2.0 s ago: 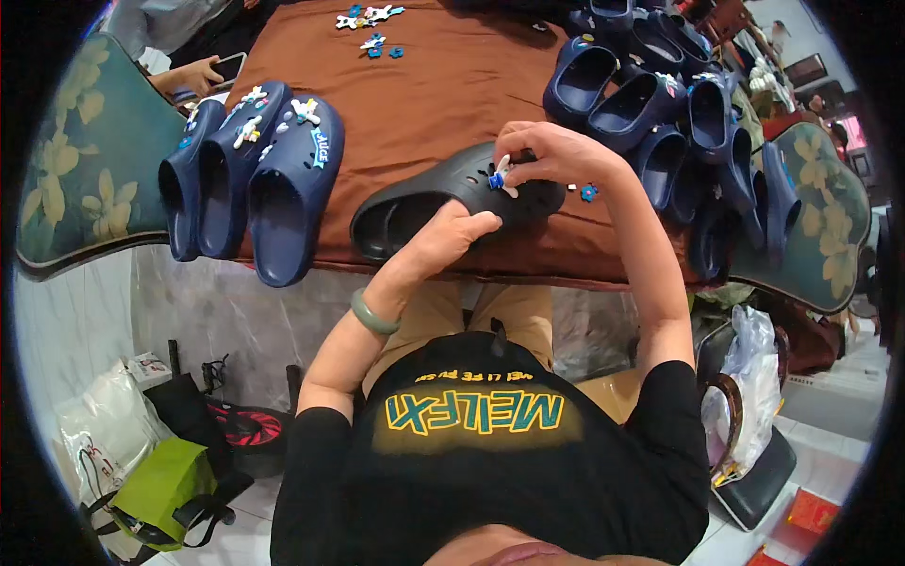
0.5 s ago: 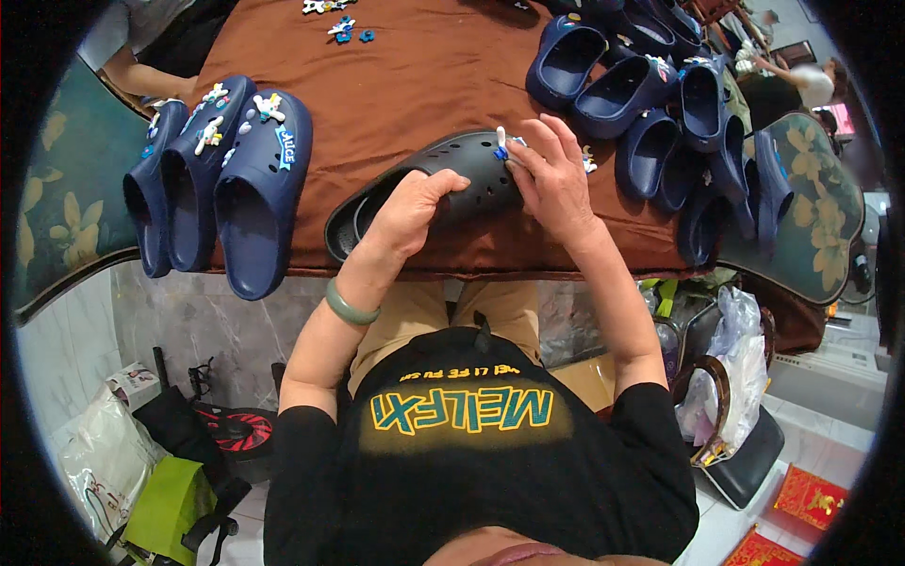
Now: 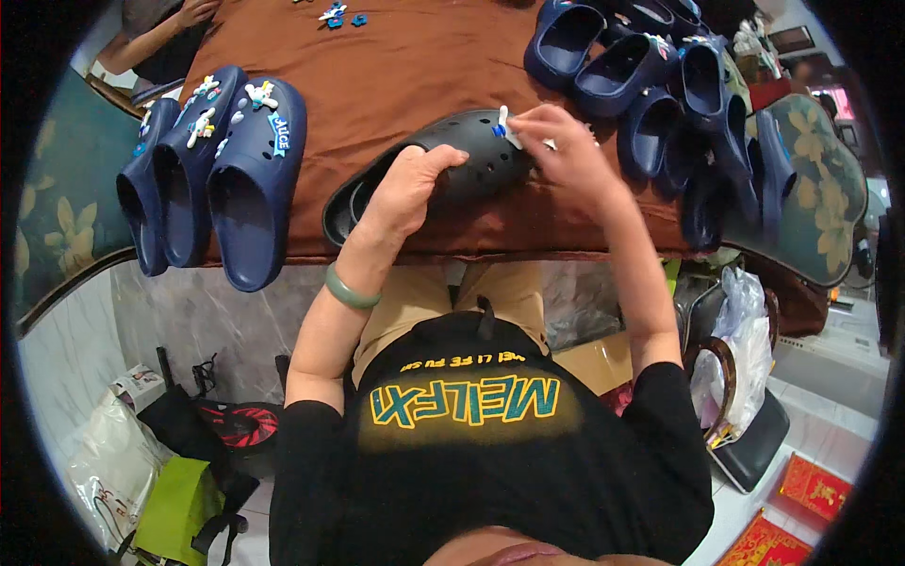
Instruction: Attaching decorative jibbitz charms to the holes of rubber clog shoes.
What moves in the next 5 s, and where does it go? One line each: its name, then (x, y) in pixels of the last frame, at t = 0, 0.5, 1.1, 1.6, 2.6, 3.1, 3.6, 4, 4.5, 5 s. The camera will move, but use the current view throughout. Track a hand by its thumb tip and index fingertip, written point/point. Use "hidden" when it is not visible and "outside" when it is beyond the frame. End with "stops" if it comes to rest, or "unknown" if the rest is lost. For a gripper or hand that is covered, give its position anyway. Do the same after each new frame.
black rubber clog: (428, 173) (435, 161) (443, 163) (446, 180) (425, 182) (436, 166) (402, 153) (390, 139) (384, 133) (406, 171)
white and blue bunny charm: (505, 127) (507, 120) (503, 128) (536, 155) (510, 135) (501, 128) (465, 114) (442, 104) (440, 98) (450, 107)
blue flower charm: (580, 160) (580, 160) (575, 156) (557, 174) hidden hidden hidden hidden hidden hidden
left hand: (461, 158)/(475, 159) (431, 153)/(443, 153) (424, 153)/(433, 152) (484, 208)/(481, 162) (433, 197)/(432, 179) (418, 128)/(431, 132) (403, 116)/(408, 116) (390, 96)/(398, 94) (377, 93)/(391, 89) (386, 119)/(409, 122)
right hand: (526, 137)/(519, 120) (472, 173)/(484, 142) (564, 163)/(575, 149) (553, 179)/(555, 163) (441, 176)/(440, 158) (443, 157)/(444, 152) (490, 176)/(496, 171) (395, 125)/(402, 123) (401, 144)/(404, 139) (457, 174)/(469, 166)

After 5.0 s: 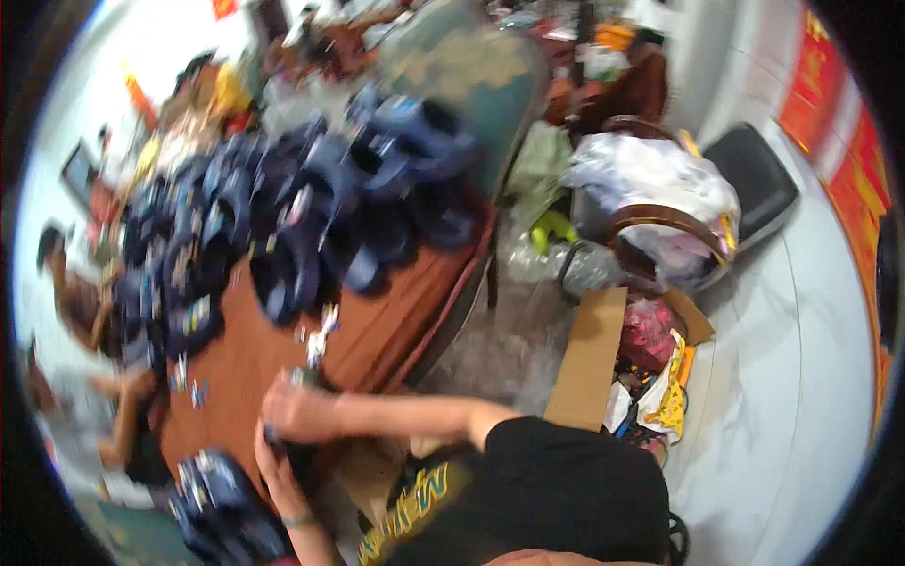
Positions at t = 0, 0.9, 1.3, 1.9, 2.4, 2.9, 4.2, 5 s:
black rubber clog: (294, 432) (275, 438) (274, 445) (285, 442) (279, 447) (281, 455) stops
white and blue bunny charm: (277, 379) (275, 394) (282, 399) hidden hidden hidden hidden hidden
blue flower charm: hidden (255, 442) (268, 446) (267, 444) (269, 452) (278, 446) (272, 446) (271, 457)
left hand: (256, 420)/(268, 409) (273, 443)/(273, 433) (293, 446)/(280, 431) (290, 445)/(288, 435) (298, 454)/(289, 438) (306, 449)/(294, 431) (290, 443)/(284, 430) (295, 460)/(289, 446)
right hand: (278, 424)/(278, 415) (328, 360)/(327, 352) (308, 372)/(297, 365) (275, 431)/(271, 427) (275, 430)/(271, 428) (286, 429)/(283, 421) (275, 424)/(267, 416) (274, 435)/(275, 430)

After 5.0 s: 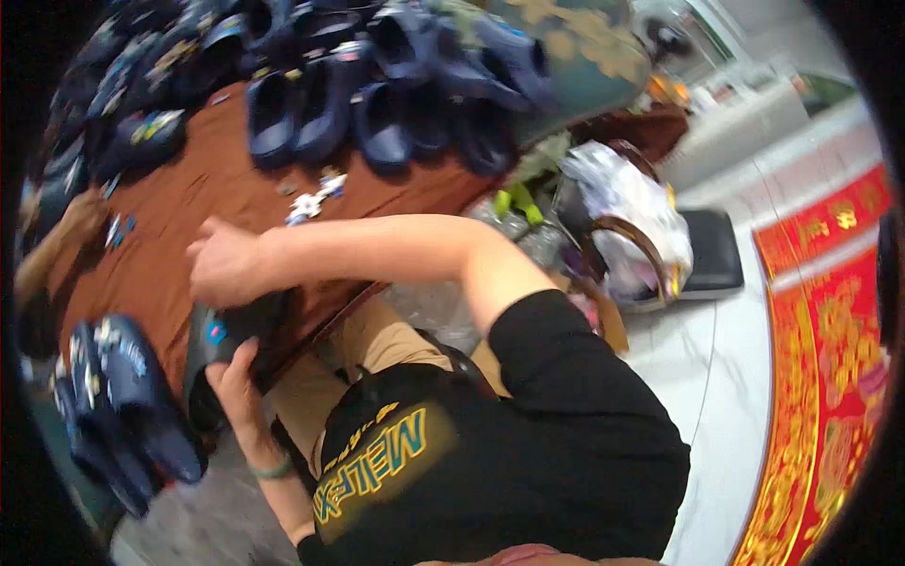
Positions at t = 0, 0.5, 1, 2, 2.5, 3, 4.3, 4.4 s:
black rubber clog: (238, 337) (242, 322) (241, 324) (235, 290) (234, 296) (237, 298) (234, 306) (234, 307)
blue flower charm: (216, 333) (220, 318) (224, 314) (201, 288) (202, 288) stops
small pale blue-white charm: (307, 209) (307, 209) (307, 209) (308, 209) (248, 268) (245, 279) stops
brown rounded charm: (286, 188) (286, 188) (286, 188) (286, 188) (286, 188) (286, 188) (253, 242) (254, 243)
left hand: (250, 343)/(244, 322) (254, 332)/(250, 324) (262, 325)/(259, 310) (205, 267)/(222, 262) (209, 268)/(243, 259) (226, 274)/(255, 291) (259, 276)/(256, 277) (259, 276)/(256, 278)
right hand: (224, 302)/(227, 295) (220, 284)/(208, 266) (231, 294)/(214, 260) (310, 217)/(308, 204) (259, 272)/(254, 256) (280, 300)/(251, 279) (267, 250)/(255, 238) (269, 251)/(257, 241)

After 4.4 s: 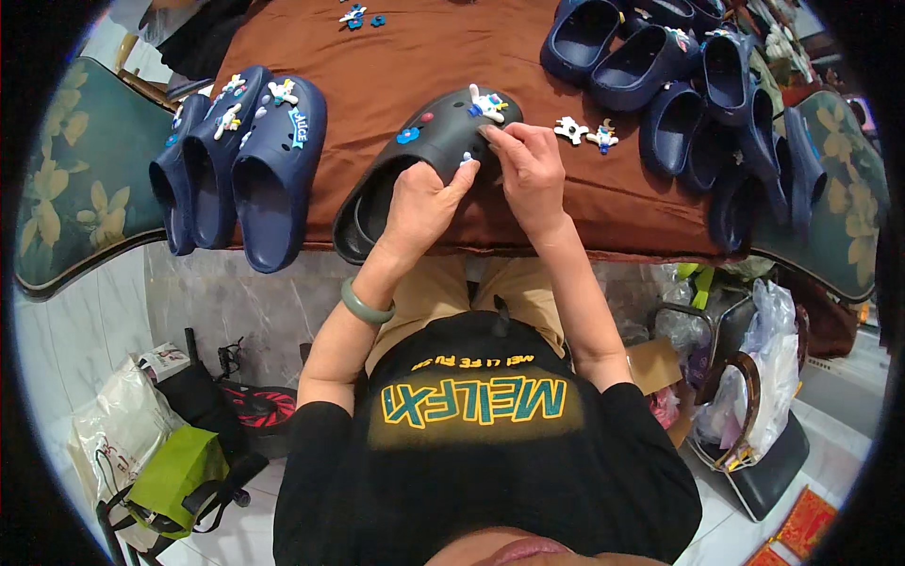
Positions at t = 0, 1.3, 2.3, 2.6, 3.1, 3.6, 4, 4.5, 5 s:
black rubber clog: (427, 167) (433, 171) (439, 171) (446, 171) (432, 175) (426, 180) (419, 181) (442, 179) (440, 180)
white and blue bunny charm: (486, 103) (503, 117) (494, 114) (506, 119) (510, 122) (502, 132) (505, 136) (507, 142) (514, 146)
blue flower charm: (409, 136) (420, 142) (415, 136) (421, 143) (427, 148) (429, 145) (428, 146) (422, 154) (432, 162)
small red round charm: (427, 117) (441, 123) (437, 120) (444, 123) (447, 127) (451, 129) (448, 132) (447, 136) (452, 143)
small pale blue-white charm: (467, 158) (477, 175) (470, 168) (479, 179) (482, 185) (482, 183) (479, 183) (476, 190) (483, 201)
brown rounded charm: (485, 127) (499, 147) (494, 143) (502, 151) (505, 157) (507, 160) (504, 158) (502, 166) (509, 175)
yellow crescent charm: (608, 123) (608, 123) (608, 123) (608, 123) (611, 124) (482, 119) (476, 124) (479, 127) (484, 136)
left hand: (475, 160)/(467, 158) (475, 186)/(455, 195) (476, 168)/(465, 171) (483, 182)/(459, 198) (488, 190)/(457, 214) (487, 188)/(455, 208) (490, 186)/(457, 205) (479, 196)/(452, 213) (488, 209)/(454, 232)
right hand: (497, 145)/(493, 128) (509, 157)/(509, 143) (529, 147)/(539, 123) (617, 121)/(621, 120) (609, 121)/(617, 123) (503, 122)/(502, 113) (499, 134)/(498, 127) (489, 129)/(492, 122) (490, 141)/(481, 113)

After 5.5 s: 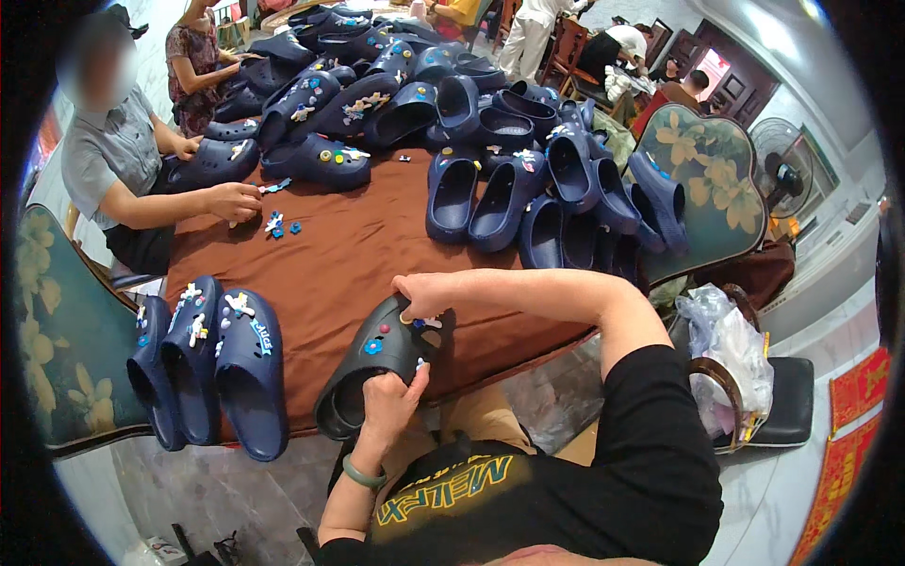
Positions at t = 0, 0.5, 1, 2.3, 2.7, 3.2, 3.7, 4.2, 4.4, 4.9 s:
black rubber clog: (378, 362) (377, 361) (425, 304) (624, 179) stops
white and blue bunny charm: (427, 321) (414, 288) (398, 248) (622, 139) stops
small red round charm: (385, 328) (378, 325) (380, 302) hidden hidden hidden hidden hidden hidden hidden
small pale blue-white charm: (421, 364) (413, 361) (433, 305) hidden hidden hidden hidden hidden hidden hidden
brown rounded charm: (431, 338) (424, 336) (418, 267) hidden hidden hidden hidden hidden hidden hidden
yellow crescent charm: (404, 317) (408, 313) (395, 271) hidden hidden hidden hidden hidden hidden hidden
navy clog with Alice lettering: (250, 372) (250, 372) (250, 372) (250, 372) (250, 372) (248, 366) (372, 356) (376, 347) (371, 349) (372, 360)
white and yellow bunny charm: (239, 304) (239, 304) (239, 304) (239, 304) (239, 304) (233, 313) (397, 295) (397, 268) (420, 264) (424, 270)
left hand: (428, 368)/(405, 393) (419, 365)/(404, 382) (453, 340)/(447, 318) (427, 356)/(429, 345) (415, 360)/(419, 350) (229, 360)/(234, 348) (378, 343)/(381, 328) (381, 329)/(385, 315) (381, 333)/(384, 322) (388, 329)/(390, 318)
right hand: (406, 323)/(403, 296) (410, 314)/(406, 289) (436, 405)/(452, 337) (654, 198)/(670, 184) (498, 243)/(492, 234) (426, 344)/(421, 340) (388, 317)/(395, 281) (392, 275)/(401, 270) (414, 274)/(422, 261) (381, 309)/(367, 301)

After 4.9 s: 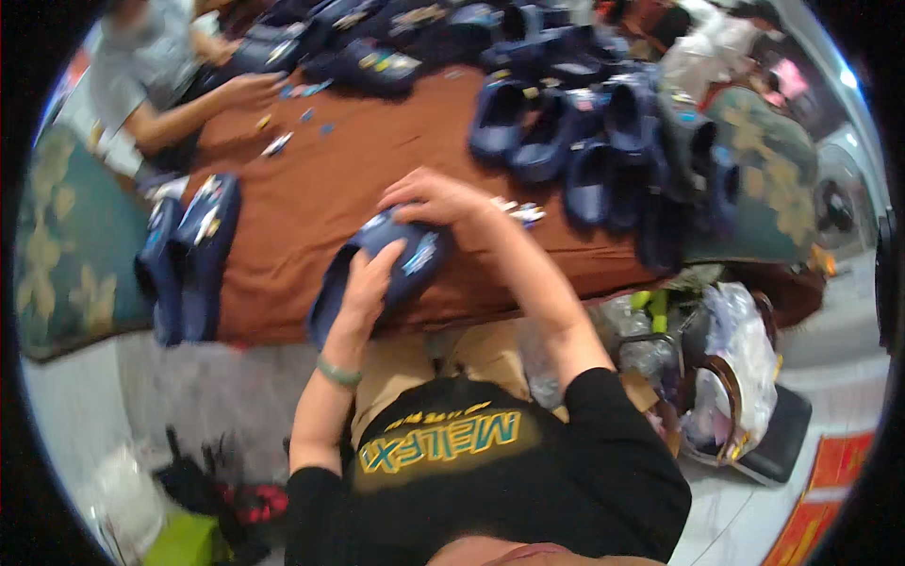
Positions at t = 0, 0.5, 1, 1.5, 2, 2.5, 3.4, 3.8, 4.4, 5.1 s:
left hand: (400, 241)/(406, 230) (392, 243)/(395, 229) (390, 241)/(395, 229) (391, 242)/(395, 230) (398, 235)/(405, 227) (392, 241)/(396, 233) (387, 244)/(386, 235) (386, 251)/(379, 231) (360, 232)/(360, 216) (341, 231)/(360, 219)
right hand: (398, 219)/(385, 210) (392, 200)/(388, 198) (393, 206)/(389, 196) (377, 201)/(385, 196) (370, 205)/(372, 208) (360, 230)/(355, 223) (353, 226)/(358, 221) stops

